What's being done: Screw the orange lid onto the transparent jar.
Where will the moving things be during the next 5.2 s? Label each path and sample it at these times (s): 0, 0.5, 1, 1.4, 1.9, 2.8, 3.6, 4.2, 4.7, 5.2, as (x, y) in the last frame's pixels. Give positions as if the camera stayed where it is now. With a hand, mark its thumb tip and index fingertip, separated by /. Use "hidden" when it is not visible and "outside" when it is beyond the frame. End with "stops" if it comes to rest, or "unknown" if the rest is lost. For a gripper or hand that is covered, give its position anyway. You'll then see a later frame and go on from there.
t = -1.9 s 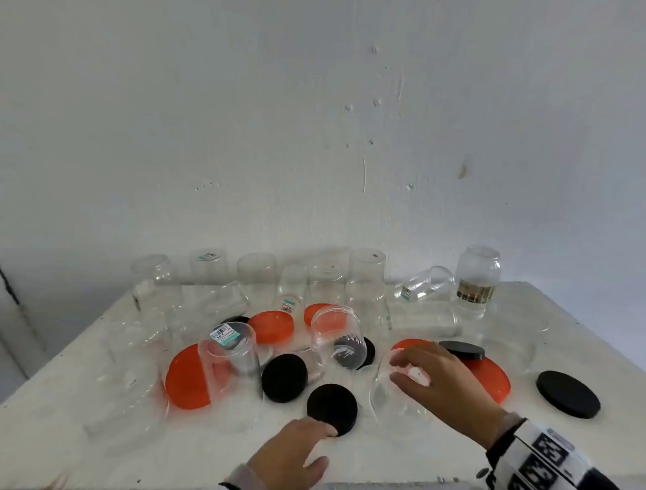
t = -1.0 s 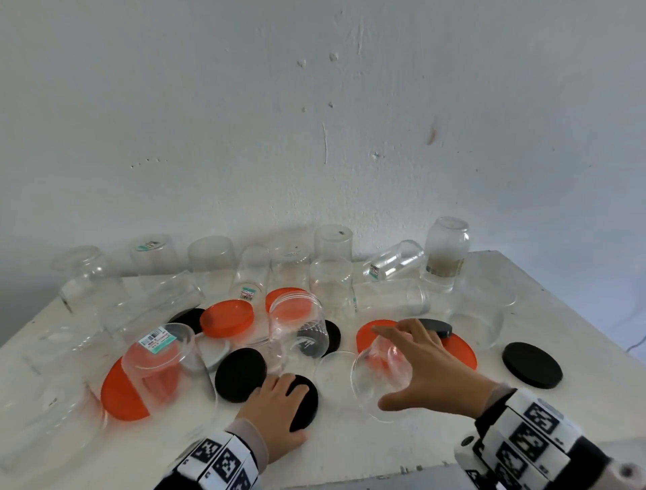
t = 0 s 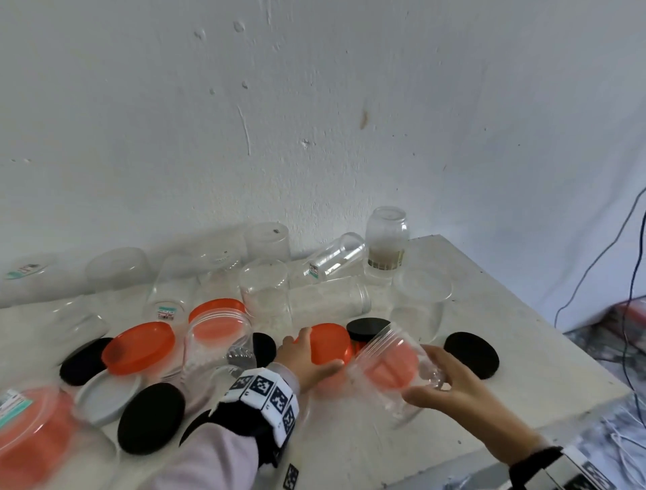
transparent plastic jar: (397, 372) (364, 390) (349, 388) (347, 399) (354, 406) (350, 412) stops
orange screw lid: (329, 346) (325, 327) (333, 336) (343, 362) (354, 373) (346, 379) stops
left hand: (344, 363)/(308, 327) (337, 336)/(308, 308) (346, 356)/(315, 305) (357, 390)/(329, 319) (367, 408)/(330, 320) (351, 419)/(325, 353) stops
right hand: (404, 403)/(402, 353) (371, 429)/(369, 367) (350, 427)/(353, 343) (357, 427)/(347, 343) (365, 429)/(362, 340) (329, 415)/(323, 340) (358, 415)/(311, 348) (341, 414)/(312, 347) (338, 413)/(314, 348) (334, 408)/(315, 343)

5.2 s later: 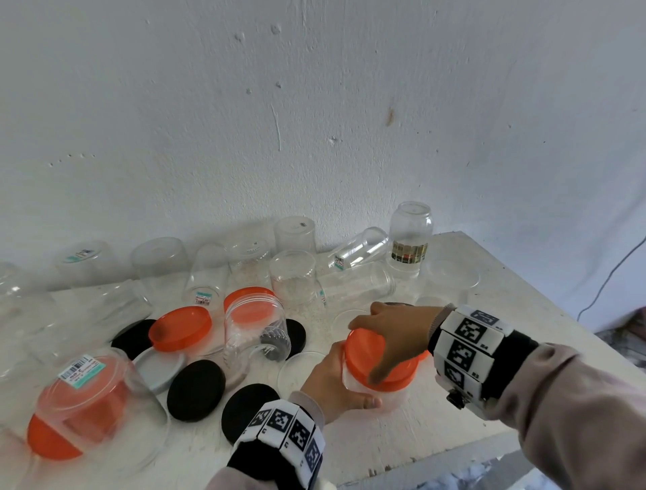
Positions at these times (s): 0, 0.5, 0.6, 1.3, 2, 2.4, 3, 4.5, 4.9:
transparent plastic jar: (376, 394) (377, 394) (377, 394) (376, 395) (377, 398) (377, 398) (380, 390) (287, 277) (246, 279)
orange screw lid: (380, 360) (380, 359) (380, 359) (380, 362) (379, 362) (378, 362) (378, 358) (294, 258) (251, 255)
left hand: (382, 400)/(354, 341) (381, 398)/(355, 341) (382, 399)/(355, 341) (382, 400)/(355, 339) (385, 401)/(357, 340) (386, 403)/(357, 339) (358, 371)/(348, 324) (276, 328)/(224, 307) (272, 331)/(223, 308)
right hand: (367, 385)/(346, 328) (362, 385)/(348, 328) (353, 380)/(354, 323) (380, 399)/(345, 328) (361, 389)/(351, 322) (359, 387)/(354, 320) (360, 394)/(358, 320) (280, 279)/(297, 225) (237, 271)/(254, 230)

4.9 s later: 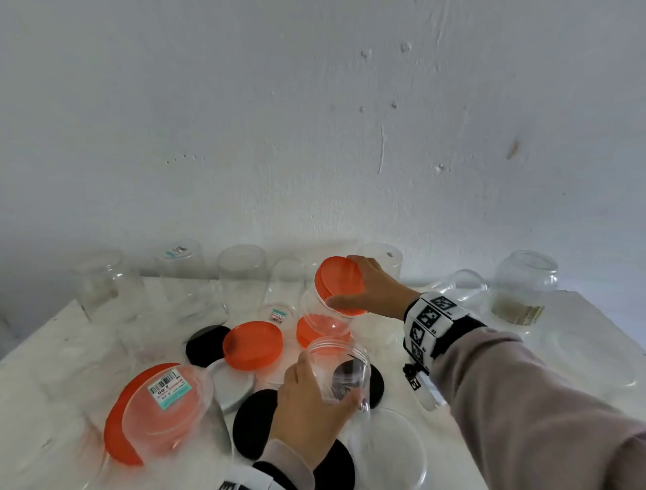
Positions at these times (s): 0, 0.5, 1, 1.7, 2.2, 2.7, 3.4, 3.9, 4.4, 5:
orange screw lid: (340, 285) (324, 294) stops
transparent plastic jar: (378, 317) (378, 317) (378, 313) (391, 286) (455, 311) (569, 396) (637, 489) (601, 489) (516, 458) (486, 482)
orange screw lid: (520, 424) (520, 424) (520, 424) (520, 424) (520, 424) (520, 424) (520, 418) (502, 403) (499, 377) (502, 439)
clear threaded jar: (337, 376) (335, 372) (337, 370) (347, 373) (378, 367) (350, 391) stops
small black lid: (498, 382) (498, 382) (498, 382) (498, 382) (498, 382) (498, 382) (498, 382) (536, 389) (582, 421) (582, 421)
left hand: (359, 382)/(304, 339) (358, 382)/(303, 336) (364, 385)/(308, 338) (375, 402)/(313, 339) (378, 380)/(348, 335) (490, 408)/(473, 349) (536, 449)/(476, 360) (522, 421)/(459, 358) (514, 384)/(442, 347) (526, 483)/(460, 374)
right hand: (325, 301)/(345, 257) (311, 305)/(328, 274) (368, 289)/(366, 280) (381, 302)/(399, 246) (452, 343)/(473, 270) (593, 443)/(596, 356) outside/(643, 466) outside/(600, 457) outside/(541, 436) outside/(486, 408)

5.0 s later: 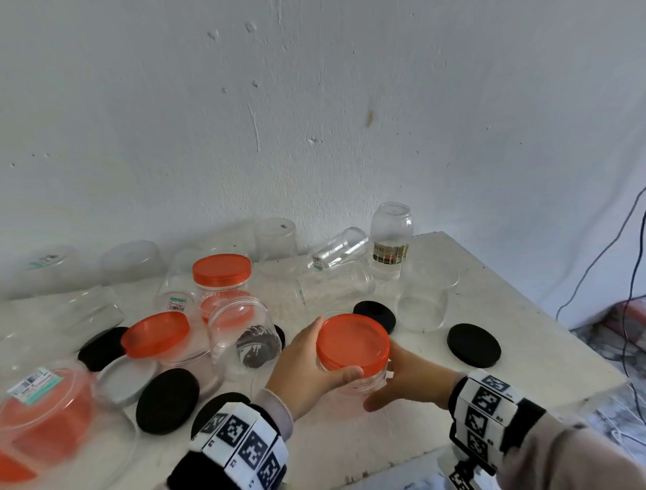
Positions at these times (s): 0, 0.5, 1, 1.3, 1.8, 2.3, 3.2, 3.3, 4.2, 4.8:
transparent plastic jar: (356, 384) (355, 389) (351, 390) (349, 387) (345, 374) stops
left hand: (368, 369)/(328, 308) (365, 382)/(322, 314) (360, 400)/(322, 323) (358, 395)/(328, 330) (355, 382)/(325, 324) stops
right hand: (364, 409)/(358, 331) (364, 406)/(362, 335) (356, 388)/(322, 311) (360, 392)/(311, 329) (344, 378)/(313, 318) (347, 380)/(314, 314) (331, 371)/(327, 307) (342, 374)/(316, 307) (329, 361)/(338, 309) (328, 361)/(342, 311)

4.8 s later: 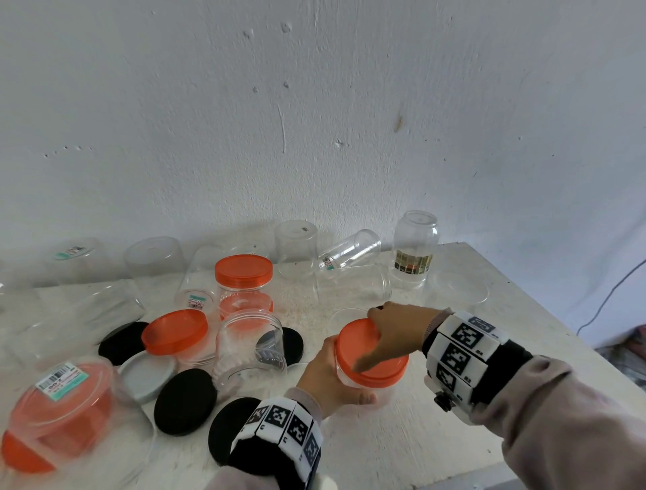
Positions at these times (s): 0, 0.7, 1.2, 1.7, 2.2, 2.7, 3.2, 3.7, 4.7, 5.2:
transparent plastic jar: (369, 390) (368, 390) (368, 390) (367, 391) (368, 391) (369, 391) (367, 391) (367, 388) (287, 286) (294, 301)
orange screw lid: (371, 353) (370, 355) (370, 357) (369, 358) (370, 358) (370, 358) (366, 355) (368, 359) (306, 274) (302, 283)
left hand: (377, 397)/(346, 334) (378, 397)/(347, 335) (376, 396)/(346, 334) (377, 398)/(346, 334) (377, 397)/(346, 334) (378, 397)/(346, 334) (379, 397)/(347, 334) (321, 277)/(321, 254) (264, 256)/(256, 232) (265, 259)/(250, 233)
right hand: (352, 373)/(364, 320) (361, 388)/(339, 319) (369, 390)/(340, 322) (360, 389)/(336, 324) (360, 388)/(335, 326) (356, 391)/(339, 320) (343, 376)/(349, 315) (343, 383)/(347, 314) (284, 282)/(287, 231) (284, 295)/(284, 248)

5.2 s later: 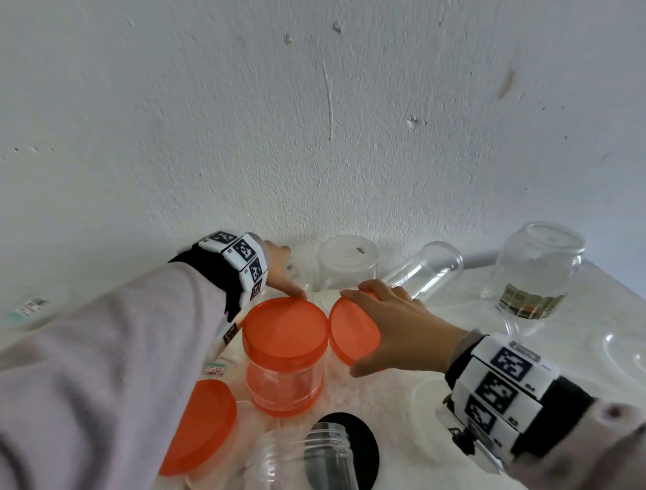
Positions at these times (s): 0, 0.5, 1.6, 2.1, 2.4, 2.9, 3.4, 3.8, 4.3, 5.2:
transparent plastic jar: (352, 362) (355, 361) (366, 362) stops
transparent plastic jar: (286, 274) (245, 242) outside outside outside outside outside outside outside outside
orange screw lid: (199, 426) (199, 426) (179, 431) (189, 416) (194, 409) (178, 425) (193, 360) (353, 329) (545, 400) (553, 484)
left hand: (308, 299)/(283, 254) (269, 244)/(245, 185) outside unknown
right hand: (346, 372)/(338, 288) (331, 351)/(342, 294) (119, 480)/(154, 430) unknown

